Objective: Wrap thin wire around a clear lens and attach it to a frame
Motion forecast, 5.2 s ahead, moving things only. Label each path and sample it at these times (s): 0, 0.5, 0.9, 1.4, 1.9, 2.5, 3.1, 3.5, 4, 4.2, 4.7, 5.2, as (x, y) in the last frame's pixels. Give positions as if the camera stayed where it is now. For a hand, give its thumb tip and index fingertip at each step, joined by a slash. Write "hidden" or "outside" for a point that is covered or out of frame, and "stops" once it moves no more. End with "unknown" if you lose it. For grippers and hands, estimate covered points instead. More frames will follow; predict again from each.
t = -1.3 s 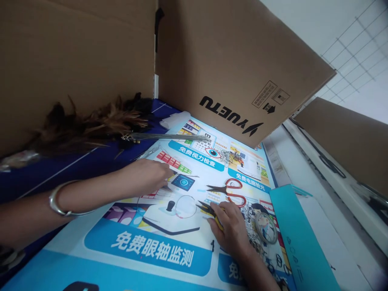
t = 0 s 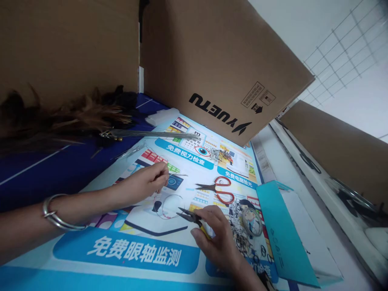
yellow-handled needle-nose pliers: (196, 219) (201, 218) (203, 217) (203, 218) (190, 239) (189, 267) (189, 233) (200, 222) (199, 220) stops
thin pinkish wire loop: (170, 208) (171, 208) (172, 209) (170, 216) (163, 225) (168, 254) (168, 220) (174, 207) (175, 211) (174, 214) stops
left hand: (171, 177)/(163, 182) (171, 176)/(164, 181) (177, 179)/(176, 185) (180, 193)/(178, 211) (177, 199)/(176, 214) (180, 230)/(181, 248) (179, 191)/(179, 204) (173, 179)/(174, 188) (180, 195)/(184, 200) (175, 205)/(183, 201) (173, 214)/(181, 209) (167, 210)/(179, 209)
right hand: (195, 229)/(196, 212) (200, 225)/(196, 215) (201, 224)/(198, 217) (201, 226)/(197, 221) (193, 247)/(181, 249) (199, 252)/(182, 286) (195, 235)/(176, 244) (196, 228)/(193, 225) (198, 223)/(196, 220) (196, 225)/(195, 221) (196, 225)/(195, 223) (195, 226)/(199, 220)

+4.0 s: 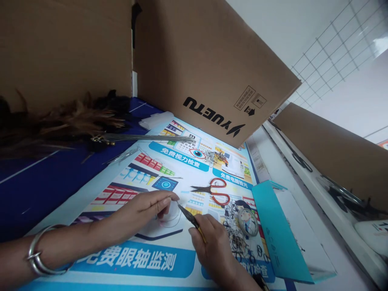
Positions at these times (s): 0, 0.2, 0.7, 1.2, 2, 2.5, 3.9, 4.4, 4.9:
yellow-handled needle-nose pliers: (194, 221) (193, 222) (192, 223) (191, 222) (192, 220) (192, 217) (190, 209) (194, 208) (196, 210)
left hand: (174, 197)/(179, 203) (169, 208)/(177, 204) (168, 217)/(176, 212) (162, 214)/(174, 211) (155, 218)/(180, 202) (164, 216)/(176, 203) (182, 200)/(171, 211) (180, 197)/(169, 207) (180, 197)/(168, 210)
right hand: (192, 225)/(191, 222) (191, 226)/(190, 223) (190, 227)/(190, 225) (190, 228)/(194, 222) (192, 226)/(195, 218) (191, 220)/(195, 215) (190, 214)/(194, 204) (195, 212)/(197, 203) (196, 215)/(198, 205)

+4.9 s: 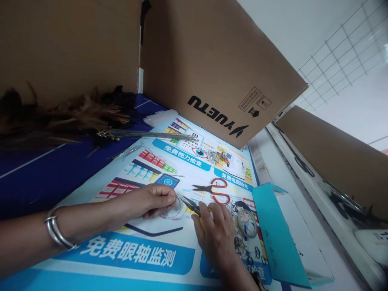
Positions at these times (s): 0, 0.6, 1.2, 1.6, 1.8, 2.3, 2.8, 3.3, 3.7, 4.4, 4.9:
thin pinkish wire loop: (173, 209) (172, 226) (166, 224) (178, 225) (174, 225) (166, 218) (166, 216) (168, 221) (166, 217) (165, 213) (166, 213)
left hand: (181, 195)/(169, 208) (177, 204)/(168, 216) (181, 207)/(167, 219) (180, 210)/(163, 221) (180, 211)/(163, 219) (176, 207)/(165, 218) (178, 202)/(163, 215) stops
right hand: (196, 214)/(199, 204) (193, 221)/(194, 209) (193, 216)/(192, 208) stops

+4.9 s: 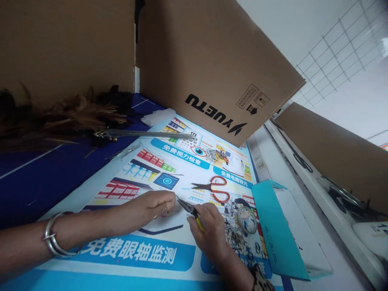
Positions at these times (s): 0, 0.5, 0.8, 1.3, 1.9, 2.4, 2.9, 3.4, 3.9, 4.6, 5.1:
left hand: (177, 203)/(163, 213) (178, 207)/(162, 215) (177, 203)/(164, 214) (176, 205)/(164, 215) (179, 206)/(171, 214) (180, 208)/(169, 213) (178, 205)/(168, 209) (176, 205)/(166, 210) (176, 203)/(167, 209) (173, 205)/(166, 211) (174, 207)/(169, 212)

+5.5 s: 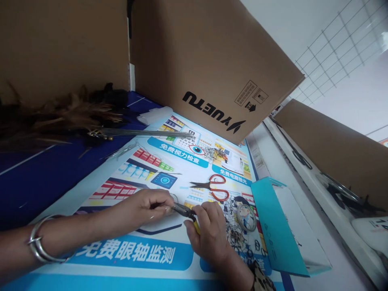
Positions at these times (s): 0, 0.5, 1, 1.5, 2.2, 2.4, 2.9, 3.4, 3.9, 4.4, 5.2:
thin pinkish wire loop: (162, 215) (163, 215) (163, 215) (164, 216) (165, 219) (165, 217) (163, 218) (164, 220) (163, 222) (170, 218) (174, 220)
left hand: (172, 209)/(167, 217) (171, 208)/(165, 215) (168, 208)/(163, 215) (166, 204)/(163, 214) (164, 200)/(163, 212) (166, 200)/(166, 210) (170, 202)/(165, 211) (162, 202)/(162, 211) (164, 203)/(157, 216) (176, 207)/(167, 216) (174, 203)/(166, 216)

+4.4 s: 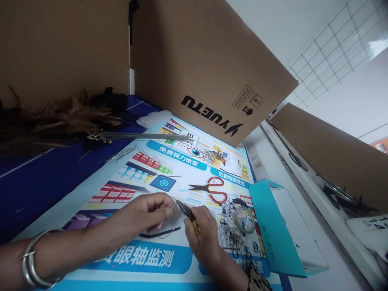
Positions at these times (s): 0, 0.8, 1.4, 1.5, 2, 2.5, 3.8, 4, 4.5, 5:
yellow-handled needle-nose pliers: (190, 215) (188, 217) (188, 218) (188, 218) (189, 218) (189, 217) (184, 220) (184, 219) (184, 220) (193, 214)
thin pinkish wire loop: (169, 221) (173, 223) (173, 225) (172, 226) (173, 225) (175, 222) (165, 225) (165, 225) (166, 225) (167, 212)
left hand: (175, 210)/(166, 218) (173, 206)/(164, 218) (176, 211)/(165, 219) (176, 211)/(165, 220) (177, 205)/(166, 219) (176, 206)/(167, 219) (161, 208)/(159, 219) (162, 209)/(158, 219) (163, 207)/(160, 217) (161, 201)/(163, 206)
right hand: (189, 218)/(186, 215) (185, 224)/(184, 216) (186, 223)/(183, 220) (186, 223)/(183, 221) (188, 221)/(185, 222) (186, 222)/(185, 221) (183, 224)/(180, 224) (183, 225)/(180, 225) (183, 225)/(181, 226) (190, 217)/(188, 213)

